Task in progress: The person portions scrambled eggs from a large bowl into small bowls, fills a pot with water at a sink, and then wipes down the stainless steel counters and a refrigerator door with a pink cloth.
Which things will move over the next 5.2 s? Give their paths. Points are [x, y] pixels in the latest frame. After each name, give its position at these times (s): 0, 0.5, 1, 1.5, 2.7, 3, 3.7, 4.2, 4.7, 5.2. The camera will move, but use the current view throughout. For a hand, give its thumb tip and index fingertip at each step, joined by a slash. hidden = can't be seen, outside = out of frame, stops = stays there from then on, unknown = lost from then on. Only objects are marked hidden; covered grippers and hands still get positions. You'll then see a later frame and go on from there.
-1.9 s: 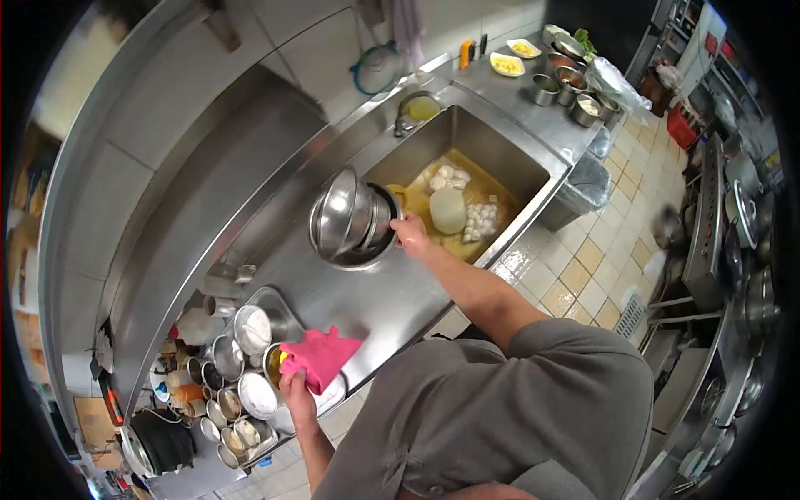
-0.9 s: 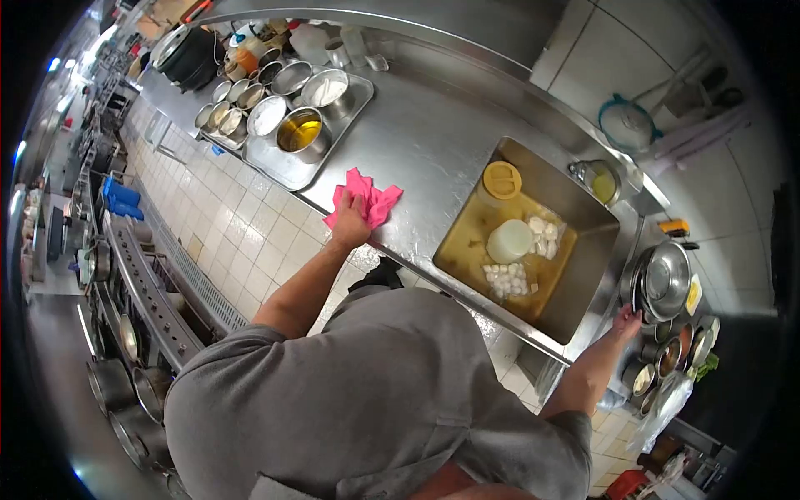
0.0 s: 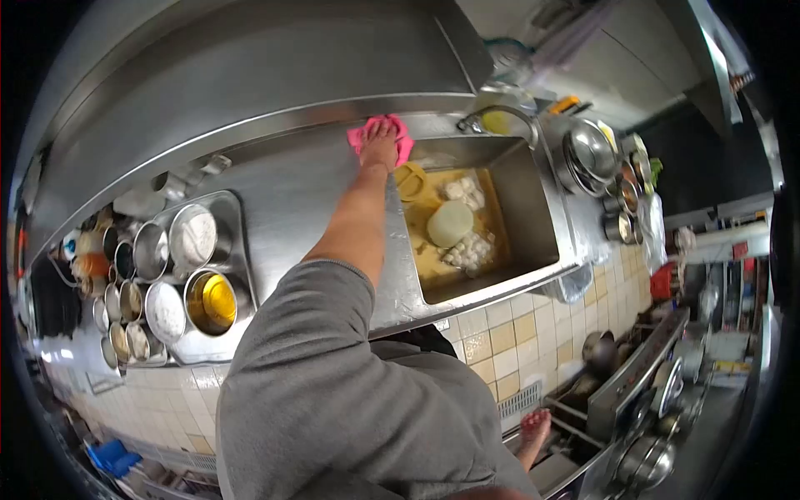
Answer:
pink cloth: [381, 137] [402, 248] [403, 311] [403, 317] [565, 198] [522, 161] [574, 251] [561, 208] [549, 199] [539, 191]
left hand: [391, 138]/[387, 120] [400, 259]/[419, 241] [388, 311]/[383, 299] [403, 334]/[404, 329] [570, 206]/[570, 192] [528, 166]/[522, 160] [588, 240]/[588, 217] [579, 197]/[580, 191] [546, 169]/[547, 160] [545, 165]/[543, 171]
right hand: [548, 406]/[542, 409] [490, 429]/[485, 429] [533, 391]/[531, 386] [517, 444]/[514, 442] [557, 403]/[555, 403] [560, 396]/[557, 395] [591, 252]/[562, 246] [548, 206]/[545, 198] [539, 183]/[533, 173] [532, 206]/[524, 188]

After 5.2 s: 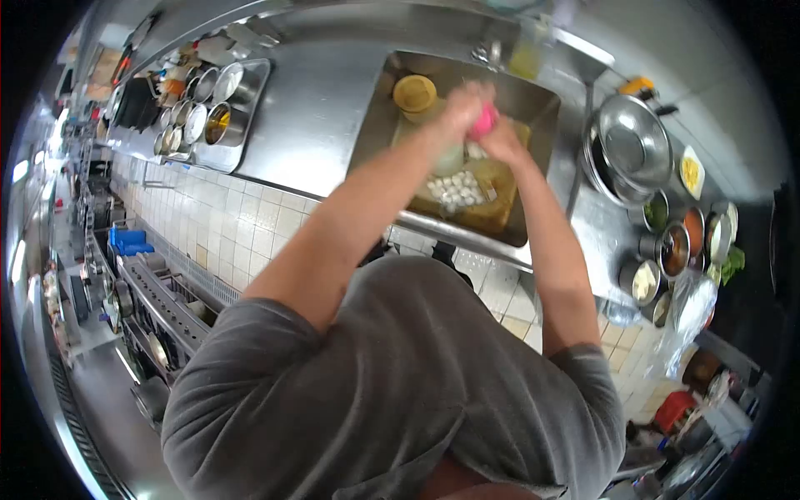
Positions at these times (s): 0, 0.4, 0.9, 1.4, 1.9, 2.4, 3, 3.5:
pink cloth: [482, 120] [445, 183] [300, 156] [297, 143] [347, 108] [151, 49] [158, 54] outside
left hand: [491, 87]/[491, 96] [437, 175]/[440, 172] [265, 162]/[270, 159] [296, 128]/[278, 122] [356, 85]/[360, 89] [114, 36]/[123, 28] [152, 41]/[150, 36] outside
right hand: [467, 134]/[475, 116] [448, 185]/[453, 176] [320, 133]/[328, 128] [350, 153]/[358, 147] [407, 196]/[410, 190] [368, 153]/[379, 145] [366, 225]/[368, 228] [367, 253]/[377, 253]

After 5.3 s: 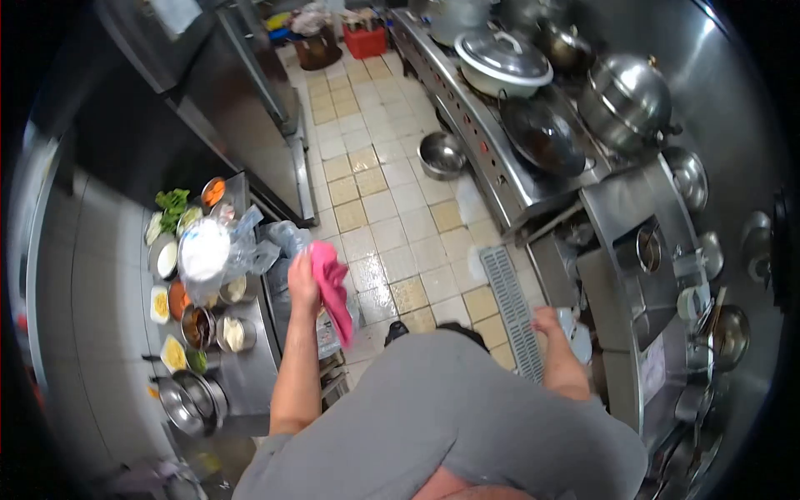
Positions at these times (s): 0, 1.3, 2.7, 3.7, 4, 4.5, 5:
pink cloth: [331, 285] outside [315, 5] [365, 49] [368, 51] [406, 103] [445, 165]
black rubber mat: hidden hidden outside outside [298, 19] [318, 74] [318, 216]
left hand: [306, 247]/[319, 249] outside [311, 2]/[307, 5] [353, 52]/[355, 57] [365, 51]/[367, 58] [403, 60]/[405, 64] [458, 176]/[462, 180]
right hand: [533, 306]/[530, 309] [417, 109]/[419, 113] outside outside [287, 8]/[285, 9] [307, 77]/[304, 81] [261, 219]/[257, 231]

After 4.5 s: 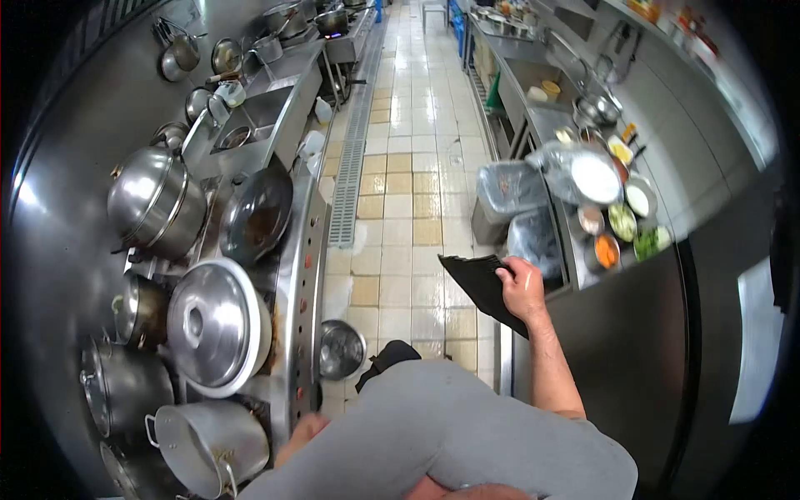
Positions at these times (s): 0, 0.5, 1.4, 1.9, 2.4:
pink cloth: [361, 334] [353, 264] [447, 71] [475, 23] [502, 39]
black rubber mat: [485, 287] [487, 120] [532, 37] [546, 56] [544, 43]
left hand: [329, 415]/[329, 411] [349, 246]/[346, 247] [392, 101]/[389, 106] [476, 20]/[477, 22] [501, 38]/[503, 37]
right hand: [504, 269]/[508, 261] [524, 101]/[527, 101] [556, 36]/[559, 39] [569, 58]/[571, 63] [537, 49]/[546, 51]

